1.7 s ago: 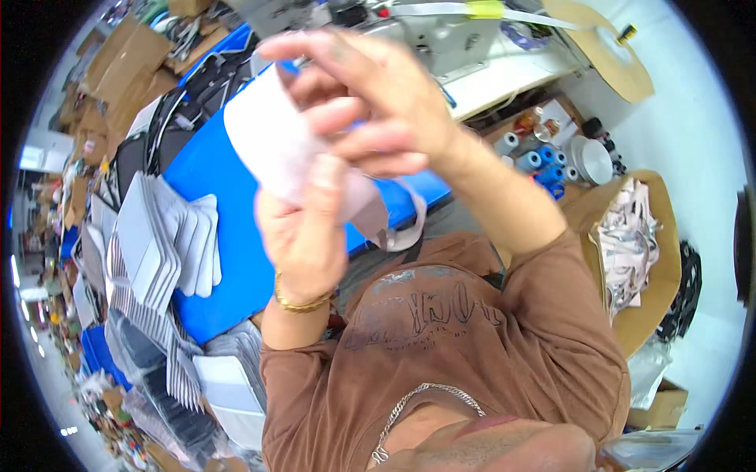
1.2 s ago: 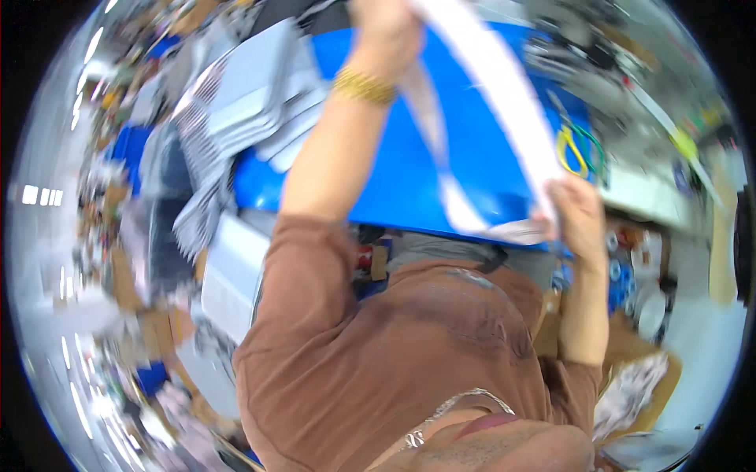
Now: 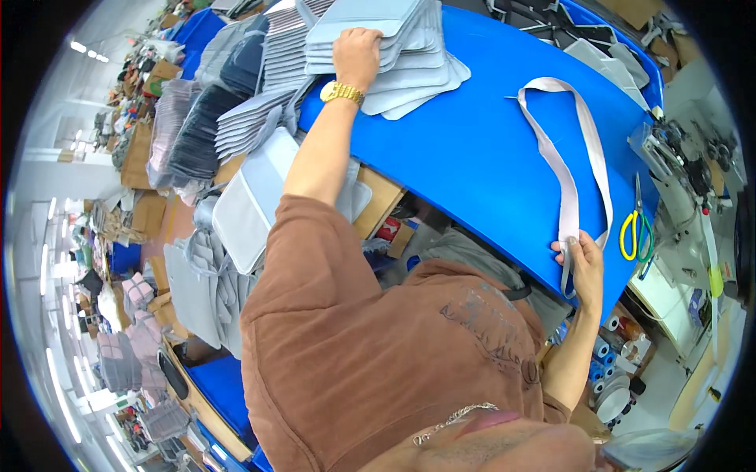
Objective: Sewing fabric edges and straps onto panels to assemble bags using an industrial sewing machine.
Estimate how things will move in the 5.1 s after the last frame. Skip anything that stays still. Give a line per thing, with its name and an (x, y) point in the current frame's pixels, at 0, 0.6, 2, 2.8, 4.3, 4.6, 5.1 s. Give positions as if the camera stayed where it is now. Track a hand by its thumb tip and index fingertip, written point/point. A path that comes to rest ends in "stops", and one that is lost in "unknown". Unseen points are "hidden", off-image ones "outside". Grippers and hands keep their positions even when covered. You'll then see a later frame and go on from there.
pale pink fabric strap loop: (567, 177) (548, 218) (581, 212) hidden (631, 175) (632, 173) (630, 106)
grey fabric panel with seam: (366, 14) (479, 229) (515, 220) (624, 175) (648, 122) (643, 112) (612, 117)
left hand: (385, 41)/(388, 37) (532, 212)/(538, 204) (536, 183)/(533, 178) (632, 126)/(630, 126) (607, 133)/(637, 137) (615, 130)/(640, 145) (636, 157)/(647, 151)
right hand: (570, 236)/(562, 232) (530, 252)/(528, 248) (536, 247)/(534, 257) (643, 217)/(630, 227) (641, 163)/(635, 150) (638, 162)/(633, 150) (631, 156)/(630, 156)

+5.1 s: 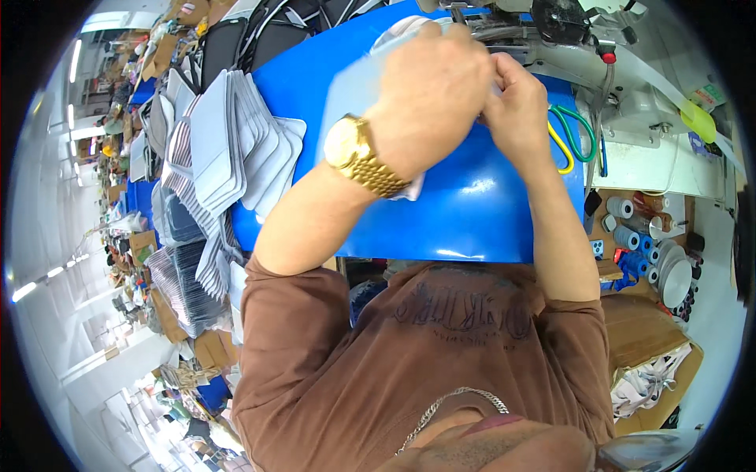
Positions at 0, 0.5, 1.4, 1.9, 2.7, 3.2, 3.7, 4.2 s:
pale pink fabric strap loop: (408, 31) (398, 38) (470, 109) (481, 127) hidden hidden (453, 100) (448, 110)
grey fabric panel with seam: (360, 100) (431, 112) (356, 52) (386, 206) (432, 137) (410, 92) (375, 38) (324, 56)
left hand: (458, 80)/(468, 58) (457, 189)/(486, 169) (392, 65)/(462, 57) (459, 76)/(454, 72) (450, 257)/(491, 241) (419, 165)/(476, 155) (394, 85)/(461, 77) (427, 66)/(452, 53)
right hand: (464, 77)/(469, 73) (484, 79)/(468, 59) (472, 74)/(459, 58) (475, 73)/(468, 61) (477, 69)/(457, 55) (475, 66)/(457, 55) (470, 64)/(461, 58) (468, 56)/(475, 65)

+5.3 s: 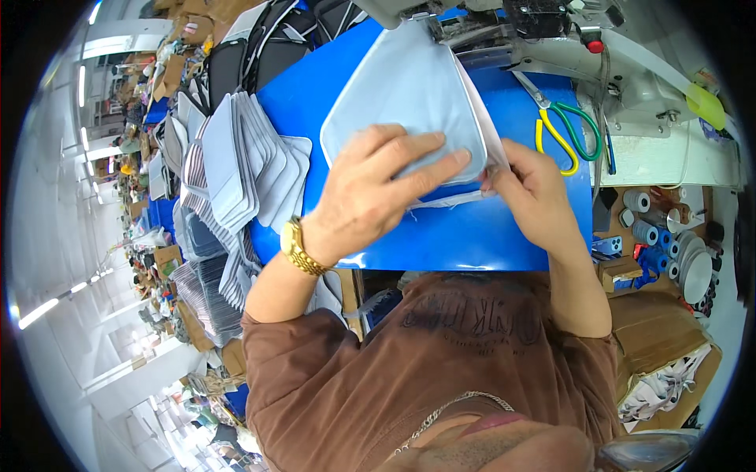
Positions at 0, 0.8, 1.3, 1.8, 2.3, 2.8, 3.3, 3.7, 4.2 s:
pale pink fabric strap loop: (487, 147) (426, 107) (455, 82) (459, 69) (497, 241) (500, 230) (484, 222) (466, 165) (481, 123)
grey fabric panel with seam: (402, 106) (351, 76) (438, 196) (451, 184) (418, 142) (421, 134) (399, 127) (388, 100) (423, 68)
left hand: (410, 181)/(458, 155) (391, 71)/(441, 53) (436, 83)/(442, 59) (453, 83)/(441, 58) (369, 174)/(365, 158) (370, 167)/(366, 150) (344, 156)/(341, 140) (327, 113)/(325, 101) (356, 118)/(344, 107)
right hand: (495, 173)/(478, 168) (452, 65)/(466, 85) (452, 84)/(457, 97) (467, 161)/(483, 161) (486, 120)/(479, 125) (535, 99)/(548, 124) (483, 123)/(495, 146) (456, 74)/(464, 97) unknown

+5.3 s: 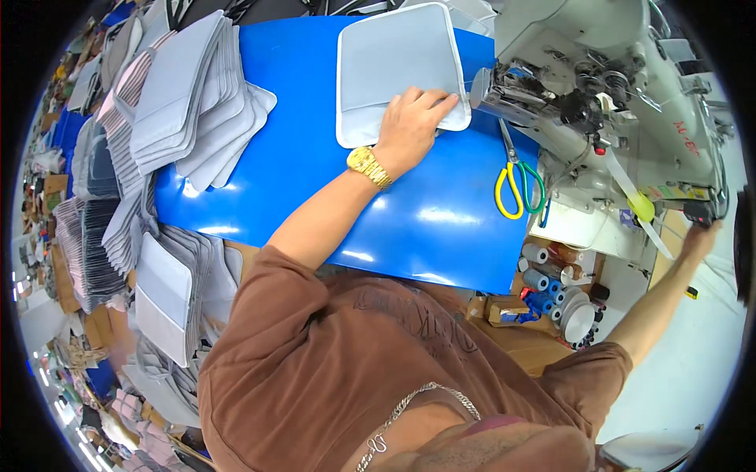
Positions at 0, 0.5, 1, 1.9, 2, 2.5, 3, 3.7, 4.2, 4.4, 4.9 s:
pale pink fabric strap loop: hidden hidden hidden (380, 198) (401, 199) (409, 208) (278, 122) (494, 241) (517, 227) (504, 223) (467, 175)
grey fabric panel with seam: (398, 71) (372, 183) (357, 197) (332, 305) (345, 301) (353, 303) (369, 297) (403, 206) (433, 166) (436, 156) (423, 119)
grey panel with white mesh pocket: (163, 297) (163, 297) (163, 304) (329, 288) (353, 283) (367, 289) (388, 285) (461, 171) (488, 126) (494, 125) (480, 107)
left hand: (432, 116)/(455, 100) (406, 277)/(422, 247) (187, 326)/(170, 314) (328, 246)/(329, 228) (350, 253)/(350, 229) (359, 265)/(354, 245) (380, 254)/(379, 236) (450, 111)/(440, 101) (477, 72)/(494, 63) (494, 57)/(513, 48) (486, 41)/(507, 40)
right hand: (714, 216)/(708, 201) (462, 201)/(459, 175) (434, 183)/(421, 155) (381, 284)/(402, 273) (398, 275)/(420, 264) (397, 278)/(428, 268) (414, 277)/(440, 268) (470, 164)/(461, 145) (499, 134)/(487, 113) (502, 125)/(491, 106) (491, 123)/(486, 107)

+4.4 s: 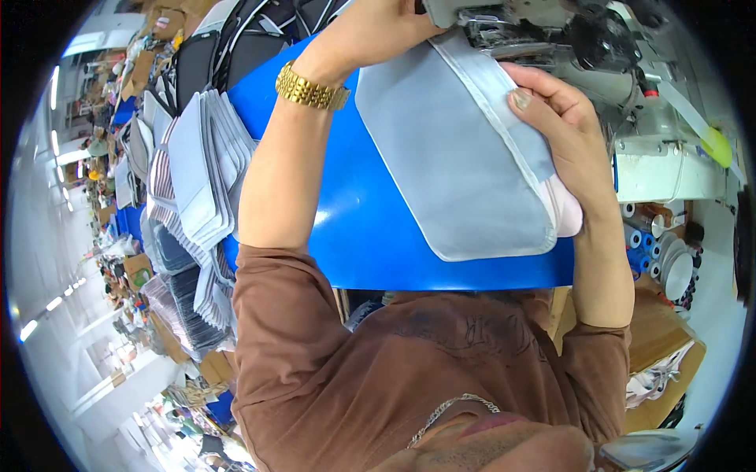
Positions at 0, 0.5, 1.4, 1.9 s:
pale pink fabric strap loop: (565, 206) (515, 161) (470, 101) (494, 87)
grey fabric panel with seam: (449, 165) (422, 125) (392, 49) (388, 55)
grey panel with white mesh pocket: (496, 106) (482, 87) (484, 94) hidden
left hand: (455, 14)/outside outside (446, 98)/(436, 86) (443, 122)/(483, 80)
right hand: (510, 98)/(489, 75) (495, 100)/(485, 78) (474, 111)/(485, 130) (469, 95)/(463, 129)

